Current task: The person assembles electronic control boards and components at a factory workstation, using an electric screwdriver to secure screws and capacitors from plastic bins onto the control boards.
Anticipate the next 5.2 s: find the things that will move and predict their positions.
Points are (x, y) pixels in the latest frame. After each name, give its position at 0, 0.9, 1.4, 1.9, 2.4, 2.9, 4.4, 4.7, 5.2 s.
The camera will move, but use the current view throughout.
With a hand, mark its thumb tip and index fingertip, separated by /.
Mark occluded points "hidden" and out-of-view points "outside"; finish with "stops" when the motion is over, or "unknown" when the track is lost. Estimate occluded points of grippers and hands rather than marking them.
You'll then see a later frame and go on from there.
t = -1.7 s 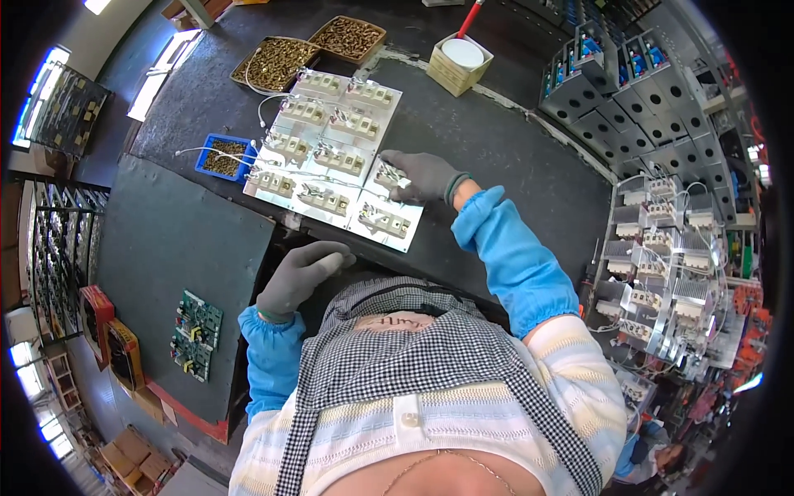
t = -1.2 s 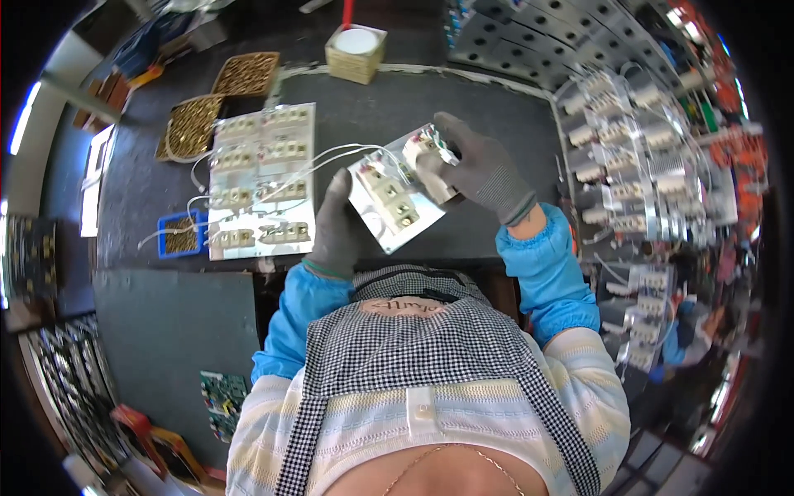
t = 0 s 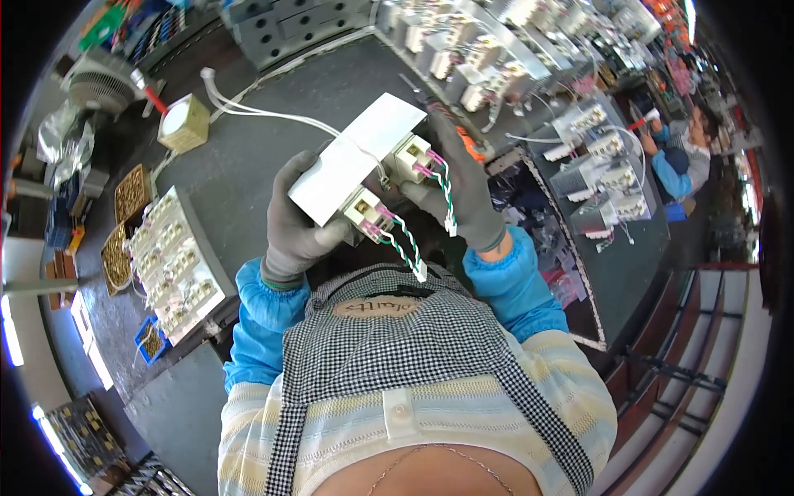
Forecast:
aluminium heat sink with two white modules and wires: (366, 167) (632, 261) (613, 256) (607, 249) (614, 253) stops
aluminium heat sink with two white modules and wires: (196, 275) (196, 275) (196, 275) (196, 275) (196, 275) (196, 275) (260, 236) (341, 199) (418, 190)
left hand: (348, 231)/(316, 152) (601, 280)/(612, 258) (583, 267)/(579, 253) (505, 235)/(493, 227) (424, 217)/(412, 209) (251, 278)/(257, 268) (234, 259)/(247, 240) (280, 201)/(314, 184) (353, 181)/(381, 173)
right hand: (409, 188)/(437, 118) (624, 276)/(635, 262) (612, 261)/(616, 255) (621, 264)/(623, 261) (590, 258)/(590, 254) (235, 233)/(224, 214) (272, 224)/(276, 178) (367, 171)/(372, 142) (438, 163)/(432, 147)

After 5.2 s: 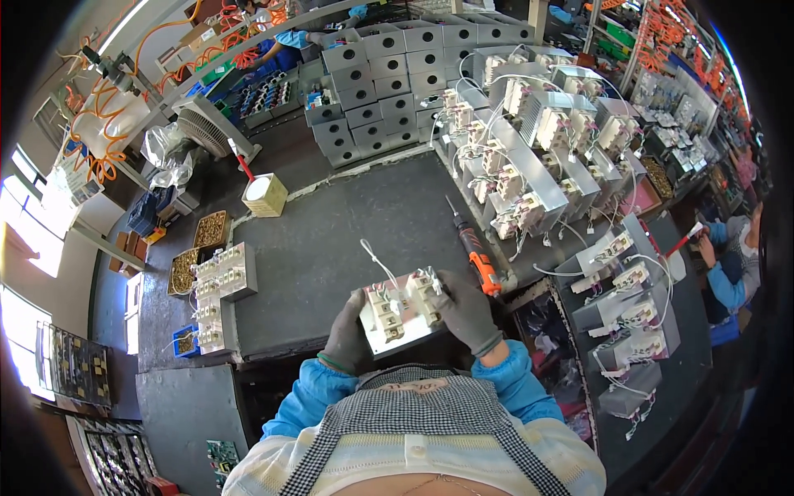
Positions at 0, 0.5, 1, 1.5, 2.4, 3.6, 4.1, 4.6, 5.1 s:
aluminium heat sink with two white modules and wires: (402, 311) (372, 300) (360, 302) stops
left hand: (356, 292)/(385, 289) (339, 281)/(350, 283) (326, 285)/(352, 287) stops
right hand: (428, 291)/(435, 275) (397, 289)/(403, 275) (404, 292)/(409, 279) stops

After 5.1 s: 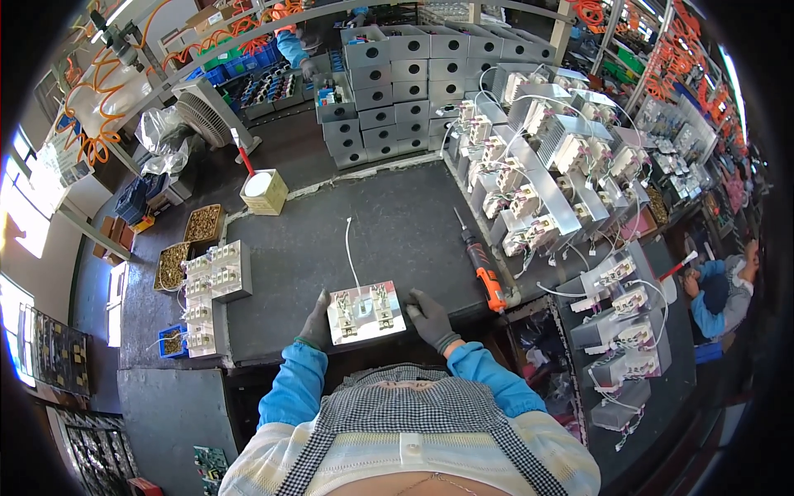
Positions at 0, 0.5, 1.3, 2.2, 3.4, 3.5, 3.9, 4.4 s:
right hand: (410, 308)/(413, 292) (410, 309)/(412, 291) (411, 308)/(413, 291) (413, 306)/(416, 291) (411, 308)/(413, 292) (414, 308)/(416, 293) (414, 303)/(417, 288) (394, 306)/(401, 289)

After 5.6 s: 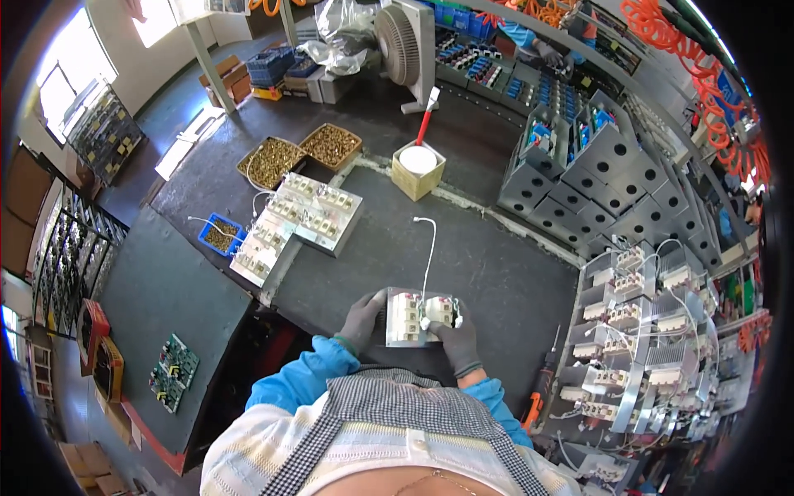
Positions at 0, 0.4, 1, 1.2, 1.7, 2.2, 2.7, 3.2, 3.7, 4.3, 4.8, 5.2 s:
aluminium heat sink with two white modules and wires: (419, 319) (462, 326) (442, 328) (407, 319) (406, 318) (384, 309) (378, 304) (356, 287) (347, 288) (352, 299) (351, 293) (358, 284)
left hand: (382, 293)/(389, 293) (374, 285)/(372, 272) (358, 271)/(362, 260) (358, 270)/(363, 260) (355, 277)/(361, 269) (354, 274)/(370, 286) (358, 274)/(385, 285) (326, 247)/(366, 265) (312, 248)/(359, 267) (326, 257)/(360, 275) (324, 258)/(356, 274) (324, 275)/(356, 266)
right hand: (432, 326)/(450, 302) (478, 319)/(480, 309) (462, 323)/(473, 315) (421, 327)/(452, 316) (420, 325)/(452, 319) (396, 318)/(419, 315) (389, 318)/(402, 319) (401, 304)/(421, 297) (396, 312)/(414, 299) (388, 308)/(407, 299) (402, 305)/(411, 302) (402, 304)/(410, 293)

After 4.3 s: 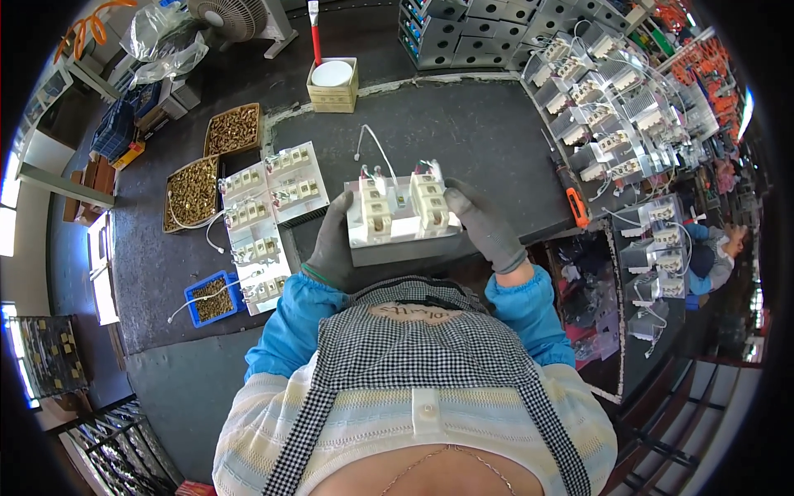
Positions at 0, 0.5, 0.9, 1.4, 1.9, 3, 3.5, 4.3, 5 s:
aluminium heat sink with two white modules and wires: (402, 217) (392, 216) (397, 200) (406, 193) (411, 196) (406, 212) stops
left hand: (351, 198)/(385, 193) (340, 207)/(378, 197) (368, 214)/(380, 186) (387, 213)/(379, 176) (393, 235)/(388, 188) (386, 256)/(367, 207) (390, 254)/(373, 210) unknown
right hand: (446, 193)/(441, 181) (450, 183)/(445, 181) (449, 184)/(439, 174) (431, 203)/(432, 165) (426, 215)/(441, 178) (423, 225)/(437, 193) stops

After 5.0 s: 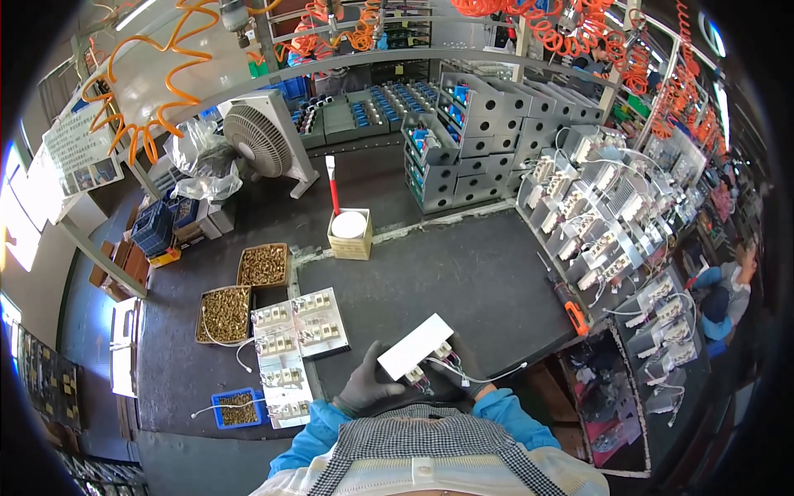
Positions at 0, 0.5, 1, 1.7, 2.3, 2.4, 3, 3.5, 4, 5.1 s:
aluminium heat sink with two white modules and wires: (417, 350) (412, 342) (401, 340) (445, 343) (536, 328) (560, 327) (668, 377) (705, 381) (690, 370) hidden
left hand: (403, 391)/(380, 345) (396, 369)/(386, 345) (355, 330)/(389, 322) (414, 359)/(416, 329) (514, 337)/(507, 315) (545, 328)/(535, 309) (667, 375)/(672, 352) (651, 358)/(651, 347) (623, 337)/(619, 329) (574, 349)/(564, 338)
right hand: (431, 363)/(445, 331) (430, 357)/(436, 330) (425, 322)/(439, 310) (471, 362)/(485, 322) (555, 351)/(567, 311) (590, 350)/(594, 312) (665, 391)/(677, 361) (702, 394)/(719, 371) (690, 380)/(700, 356) (713, 311)/(715, 298)

